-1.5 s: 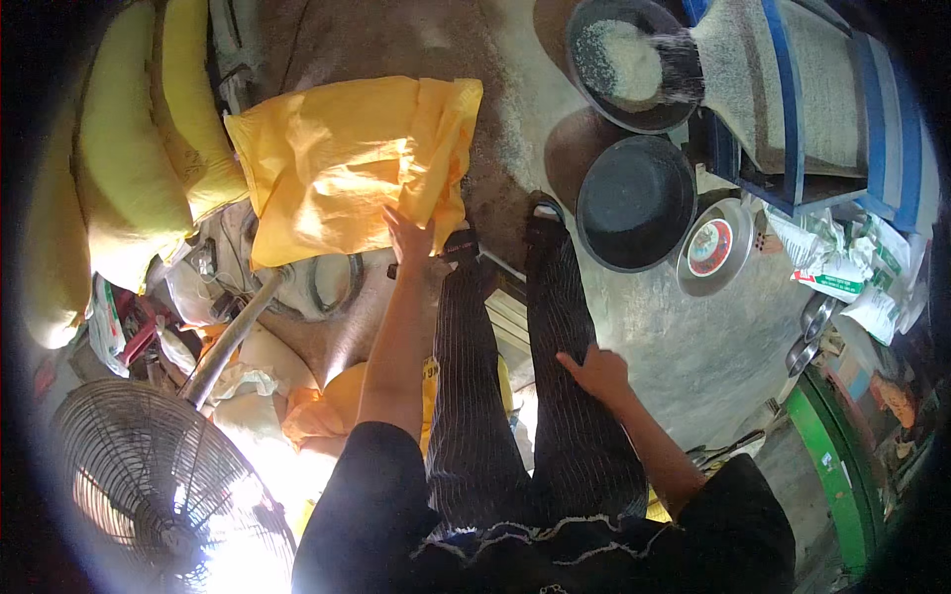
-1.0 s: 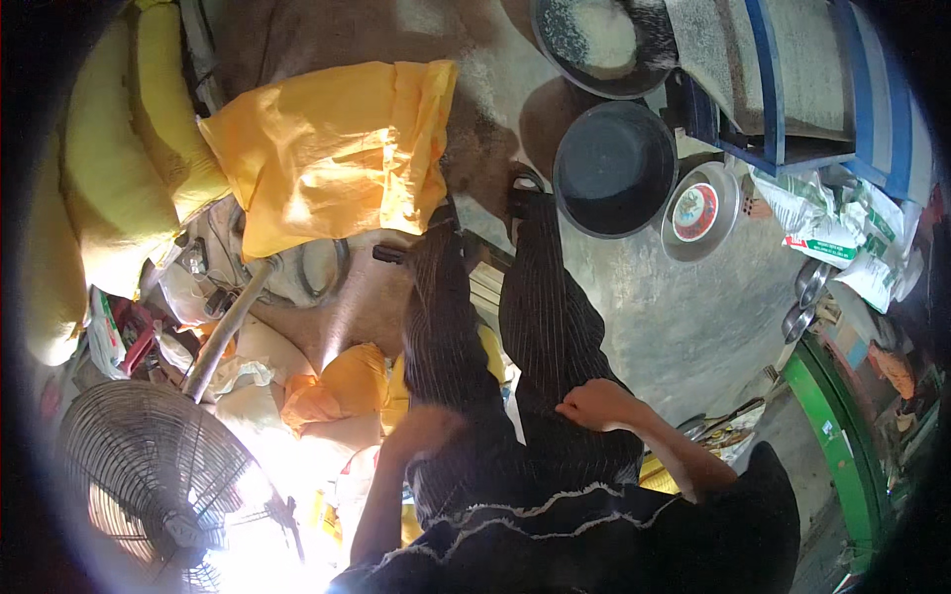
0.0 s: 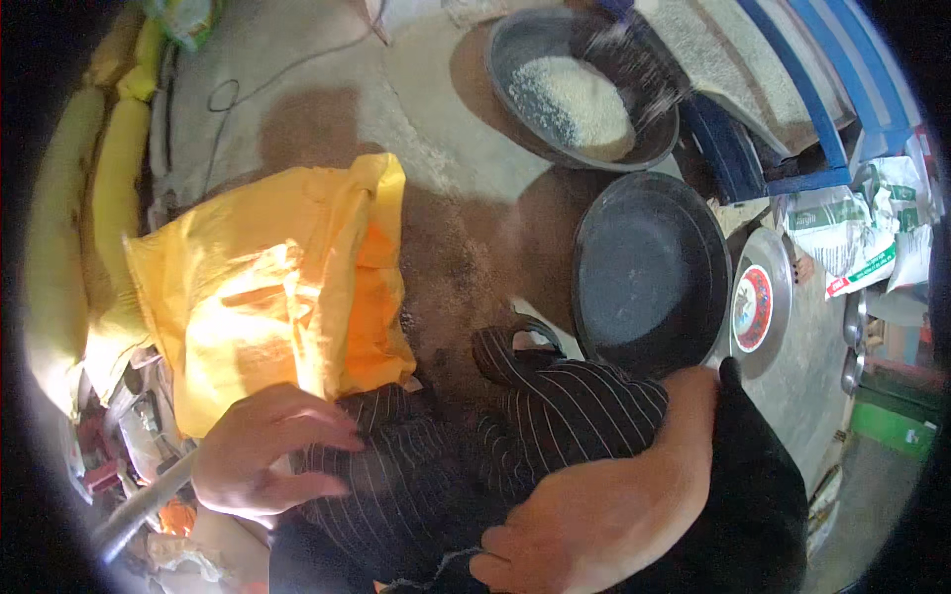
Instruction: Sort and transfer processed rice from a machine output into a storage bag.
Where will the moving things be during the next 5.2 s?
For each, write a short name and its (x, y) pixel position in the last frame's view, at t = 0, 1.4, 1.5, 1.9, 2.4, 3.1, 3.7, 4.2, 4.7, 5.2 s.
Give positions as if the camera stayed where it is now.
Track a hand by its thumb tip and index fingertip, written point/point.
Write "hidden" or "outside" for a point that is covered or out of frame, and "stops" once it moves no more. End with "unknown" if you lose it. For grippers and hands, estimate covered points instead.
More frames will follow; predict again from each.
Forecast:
yellow woven sack: (275, 290) (275, 290) (275, 290) (253, 198) (288, 233) (302, 234) (320, 260) (310, 258) (316, 276) (313, 268)
left hand: (348, 493)/(349, 446) (414, 431)/(414, 417) (371, 414)/(373, 399) (394, 114)/(370, 88) (330, 279)/(316, 236) (285, 342)/(259, 265) (257, 373)/(208, 332) (286, 367)/(249, 355) (385, 339)/(362, 307) (343, 267)/(332, 212)
right hand: (538, 563)/(523, 539) (579, 333)/(561, 339) (496, 311)/(495, 313) (598, 305)/(606, 303) (688, 378)/(671, 365) (661, 299)/(668, 275) (441, 325)/(427, 291) (441, 216)/(452, 203) (453, 157)/(466, 140) (431, 315)/(420, 297)

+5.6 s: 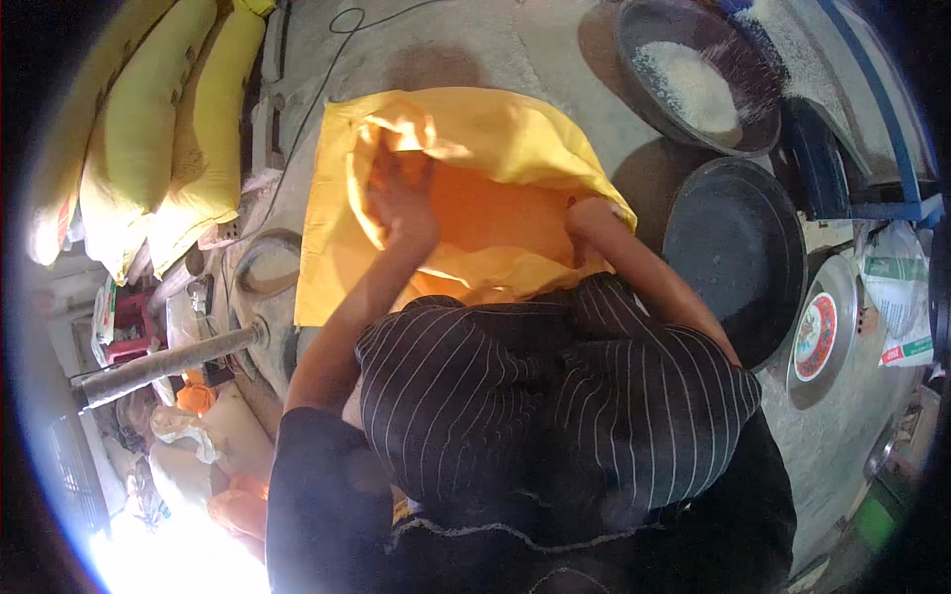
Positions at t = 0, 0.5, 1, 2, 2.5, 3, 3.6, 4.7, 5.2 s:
yellow woven sack: (453, 200) (470, 187) (494, 170) stops
black plastic basin: (734, 260) (734, 260) (734, 260) (763, 265) (811, 197) (768, 109) (737, 70) (717, 80) (720, 94)
black plastic basin: (698, 77) (698, 77) (698, 77) (698, 77) (698, 77) (698, 77) (673, 137) (716, 278) (708, 274)
left hand: (414, 200)/(420, 157) (484, 293)/(529, 234) (533, 227)/(545, 175) (741, 214)/(735, 191) (754, 111)/(743, 102) (685, 35)/(685, 42) (660, 58)/(647, 29) (655, 99)/(641, 71) (664, 128)/(641, 101)
right hand: (581, 260)/(587, 233) (563, 133)/(563, 140) (565, 213)/(565, 184) (791, 362)/(787, 358) (872, 268)/(866, 274) (831, 176)/(829, 185) (758, 161)/(745, 164) (738, 376)/(733, 376) (754, 359)/(755, 359)

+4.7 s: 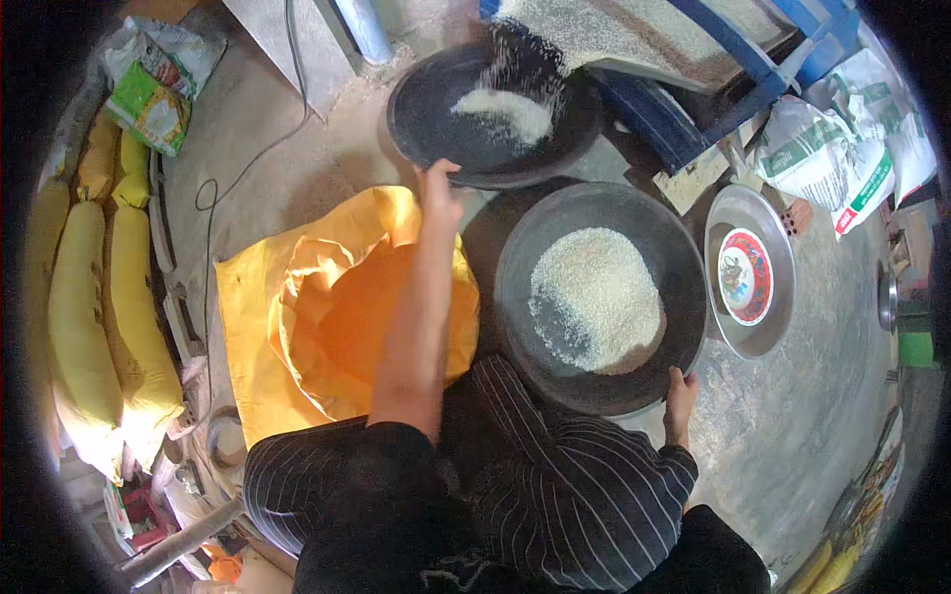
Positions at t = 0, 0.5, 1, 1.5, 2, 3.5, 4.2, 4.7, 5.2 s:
black plastic basin: (495, 116) (498, 129) (485, 150) stops
black plastic basin: (600, 297) (587, 300) stops
left hand: (454, 168)/(437, 145) (475, 191)/(447, 176) (517, 255)/(540, 247) (524, 252)/(556, 246) (344, 317)/(354, 293) (524, 236)/(552, 230) (337, 311)/(352, 289) (378, 279)/(375, 280) (495, 273)/(486, 240)
right hand: (676, 369)/(671, 371) (684, 344)/(687, 343) (601, 246)/(582, 242) (597, 252)/(568, 243) (380, 277)/(368, 288) (594, 240)/(572, 227) (381, 276)/(371, 274) (638, 279)/(645, 268) (651, 270)/(642, 265)

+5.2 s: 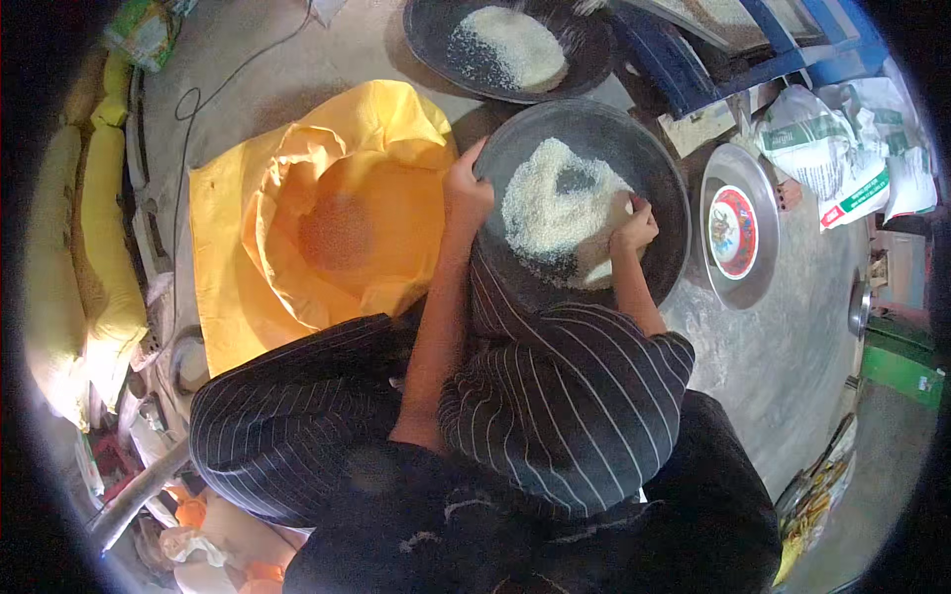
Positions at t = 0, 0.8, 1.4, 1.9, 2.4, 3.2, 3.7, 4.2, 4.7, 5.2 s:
left hand: (490, 172)/(485, 139) (524, 154)/(547, 160) (383, 159)/(422, 143) (329, 223)/(335, 214) (518, 169)/(510, 145) (516, 149)/(549, 156) (473, 147)/(512, 153) (314, 234)/(321, 213) (412, 163)/(387, 154) (504, 167)/(508, 153)
right hand: (643, 201)/(634, 195) (590, 173)/(567, 162) (486, 128)/(448, 130) (490, 177)/(490, 153) (549, 187)/(543, 155) (583, 163)/(559, 151) (565, 152)/(528, 138) (386, 156)/(377, 151) (541, 214)/(522, 190) (582, 223)/(631, 234)

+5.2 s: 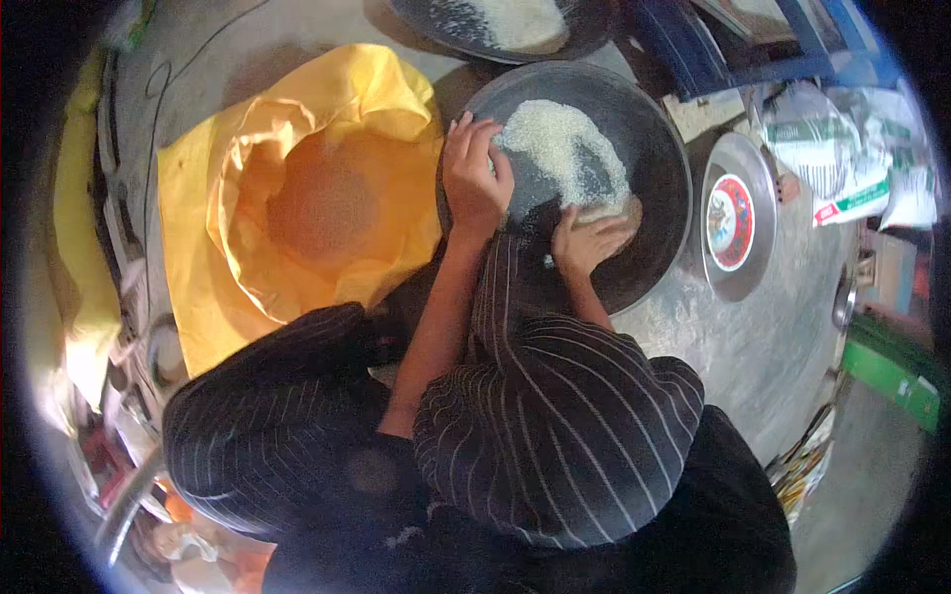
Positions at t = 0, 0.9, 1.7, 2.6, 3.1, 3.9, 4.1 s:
left hand: (492, 147)/(497, 132) (509, 107)/(530, 110) (353, 146)/(397, 124) (469, 148)/(469, 128) (459, 169)/(463, 98) (547, 129)/(541, 104) (553, 129)/(558, 106)
right hand: (572, 204)/(624, 218) (580, 126)/(558, 116) (442, 109)/(411, 124) (539, 158)/(533, 126) (570, 207)/(609, 232) (590, 139)/(627, 140) (583, 125)/(598, 114)

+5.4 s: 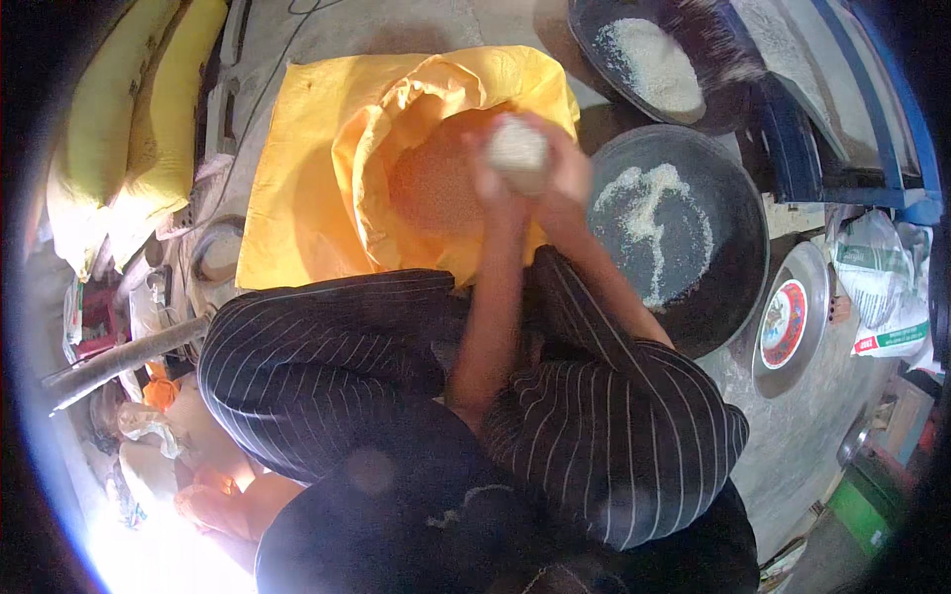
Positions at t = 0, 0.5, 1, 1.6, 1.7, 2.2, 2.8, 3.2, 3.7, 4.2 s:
black plastic basin: (669, 238) (669, 238) (660, 233) (670, 249) (665, 239) (700, 177) (598, 113) (407, 111) (403, 105) (392, 135)
left hand: (454, 140)/(493, 121) (474, 152)/(459, 146) (589, 175)/(570, 157) (580, 191)/(581, 162) (574, 178)/(573, 151) (579, 129)/(573, 91) (441, 106)/(419, 84) (391, 149)/(419, 138) (360, 156)/(387, 141) (363, 192)/(377, 177)
right hand: (546, 139)/(535, 123) (661, 208)/(692, 209) (621, 176)/(645, 167) (754, 294)/(768, 298) (751, 297)/(758, 305) (830, 246)/(829, 243) (753, 213)/(773, 161) (537, 218)/(493, 178) (569, 201)/(513, 159) (571, 212)/(492, 171)

